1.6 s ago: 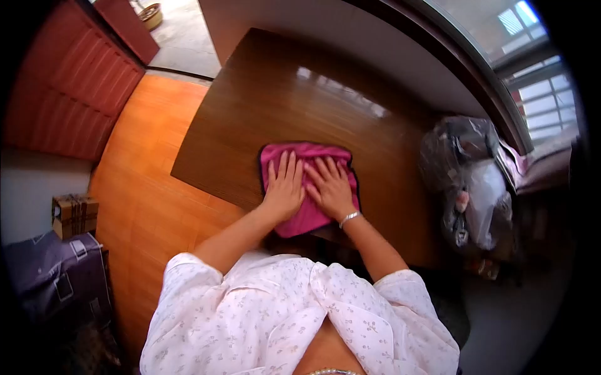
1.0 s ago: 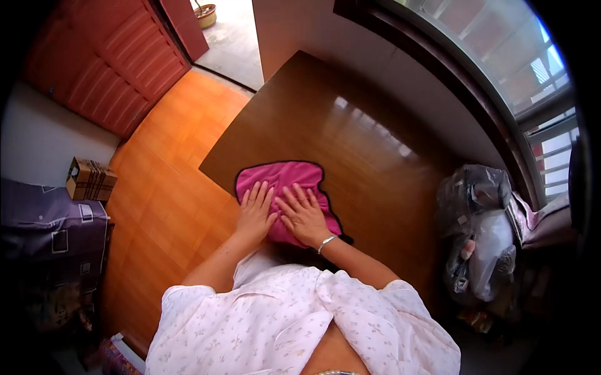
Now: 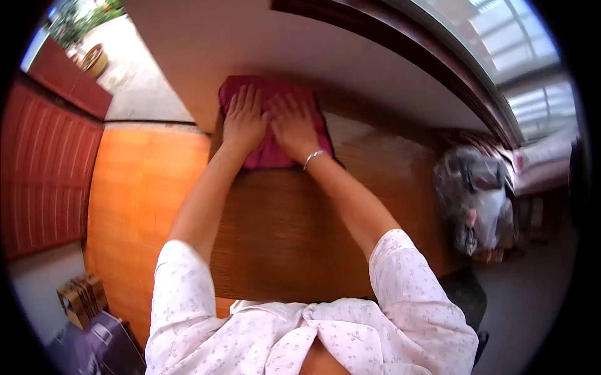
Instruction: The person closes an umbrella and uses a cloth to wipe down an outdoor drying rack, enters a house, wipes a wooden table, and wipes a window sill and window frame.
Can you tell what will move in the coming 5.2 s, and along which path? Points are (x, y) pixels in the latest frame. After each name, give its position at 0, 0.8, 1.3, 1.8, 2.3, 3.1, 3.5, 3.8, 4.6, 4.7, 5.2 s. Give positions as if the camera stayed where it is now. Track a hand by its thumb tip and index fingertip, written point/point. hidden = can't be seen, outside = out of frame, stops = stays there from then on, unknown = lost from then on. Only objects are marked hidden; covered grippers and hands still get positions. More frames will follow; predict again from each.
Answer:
pink cloth with black trim: (272, 120) (375, 136) (409, 175) (373, 181) (347, 248) (265, 129) (255, 239) (308, 301) (252, 239) (231, 217) (262, 223)
left hand: (266, 112)/(256, 89) (369, 114)/(366, 96) (403, 184)/(408, 164) (364, 180)/(363, 157) (342, 273)/(336, 253) (258, 137)/(246, 113) (247, 258)/(241, 240) (285, 308)/(281, 300) (252, 270)/(228, 257) (235, 251)/(210, 236) (257, 262)/(235, 245)
right hand: (273, 123)/(272, 102) (376, 126)/(379, 109) (405, 188)/(412, 172) (374, 190)/(370, 171) (353, 272)/(347, 255) (265, 142)/(264, 119) (261, 251)/(252, 231) (305, 301)/(302, 294) (246, 260)/(231, 245) (227, 240)/(212, 224) (248, 251)/(236, 232)

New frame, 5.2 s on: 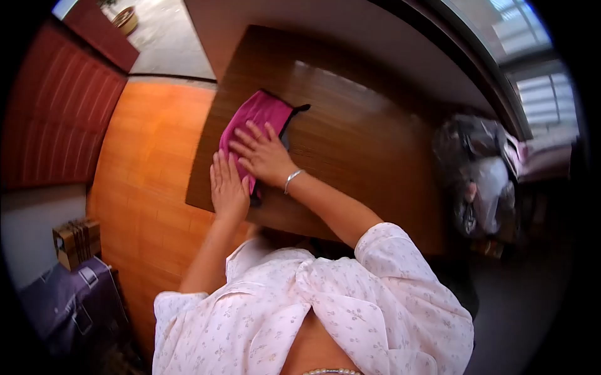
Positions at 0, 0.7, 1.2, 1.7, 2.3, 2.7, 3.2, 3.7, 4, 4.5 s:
pink cloth with black trim: (257, 137) (433, 235) (388, 194) (310, 86) (251, 75) (258, 105) (302, 74) (416, 127) (420, 186) (398, 200)
left hand: (247, 177)/(229, 154) (413, 249)/(421, 232) (363, 222)/(363, 199) (292, 111)/(283, 88) (246, 110)/(231, 91) (244, 147)/(232, 122) (294, 105)/(282, 81) (406, 149)/(405, 124) (414, 211)/(416, 185) (390, 228)/(389, 204)
right hand: (240, 161)/(232, 143) (419, 240)/(426, 227) (368, 208)/(371, 189) (294, 98)/(292, 80) (241, 95)/(235, 78) (245, 132)/(236, 112) (291, 88)/(285, 71) (406, 134)/(410, 119) (415, 194)/(420, 179) (391, 209)/(393, 191)

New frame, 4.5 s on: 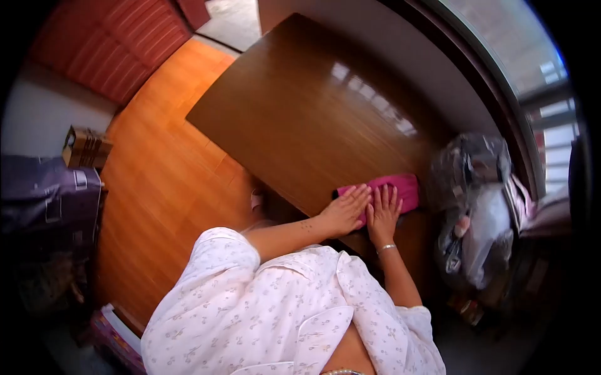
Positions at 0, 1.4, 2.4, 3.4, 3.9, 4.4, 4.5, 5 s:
pink cloth with black trim: (379, 197) (339, 207) (360, 252) (261, 123) (277, 136) (340, 114) (330, 115) (297, 66)
left hand: (362, 223)/(369, 195) (309, 233)/(324, 207) (325, 259)/(349, 256) (263, 177)/(249, 157) (281, 178)/(272, 156) (332, 145)/(330, 124) (320, 149)/(315, 127) (296, 98)/(286, 76)
right hand: (370, 205)/(378, 189) (315, 221)/(328, 200) (346, 265)/(360, 248) (257, 146)/(248, 118) (274, 166)/(266, 143) (335, 123)/(335, 106) (321, 129)/(318, 111) (293, 76)/(288, 65)

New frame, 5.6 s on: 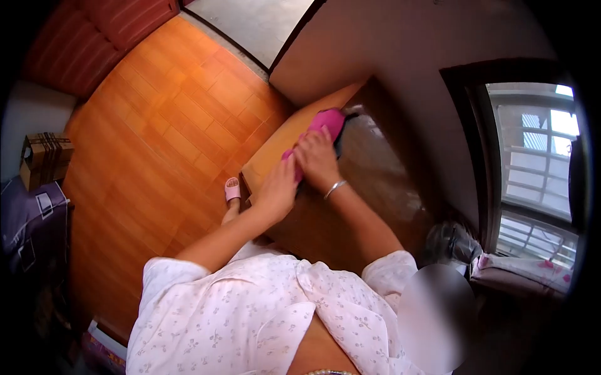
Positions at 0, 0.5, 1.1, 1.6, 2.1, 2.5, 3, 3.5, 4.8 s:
pink cloth with black trim: (316, 138) (312, 155) (359, 265) (372, 281) (396, 297) (404, 310) (390, 302) (354, 267) (336, 242)
left hand: (295, 184)/(290, 156) (275, 200)/(277, 174) (328, 286)/(343, 275) (340, 293)/(360, 284) (377, 305)/(392, 299) (391, 313)/(402, 308) (369, 309)/(381, 306) (319, 293)/(335, 276) (317, 267)/(318, 247)
right hand: (297, 155)/(298, 150) (282, 167)/(289, 141) (345, 277)/(355, 264) (360, 284)/(371, 276) (392, 298)/(401, 294) (403, 307)/(408, 306) (382, 304)/(392, 298) (341, 279)/(352, 264) (324, 259)/(332, 242)

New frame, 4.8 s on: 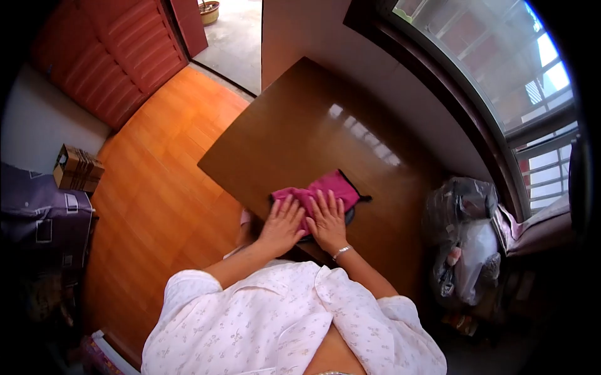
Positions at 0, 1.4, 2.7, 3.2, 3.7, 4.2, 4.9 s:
pink cloth with black trim: (317, 200) (482, 104) (433, 67) (492, 144) (513, 189) (519, 216) (526, 188)
left hand: (303, 232)/(301, 208) (473, 98)/(482, 99) (423, 73)/(431, 63) (486, 151)/(492, 142) (497, 161)/(501, 153) stops
right hand: (308, 219)/(312, 197) (483, 117)/(487, 111) (437, 90)/(438, 73) (497, 165)/(493, 148) (510, 184)/(511, 178) (519, 208)/(522, 215) (524, 181)/(529, 182)

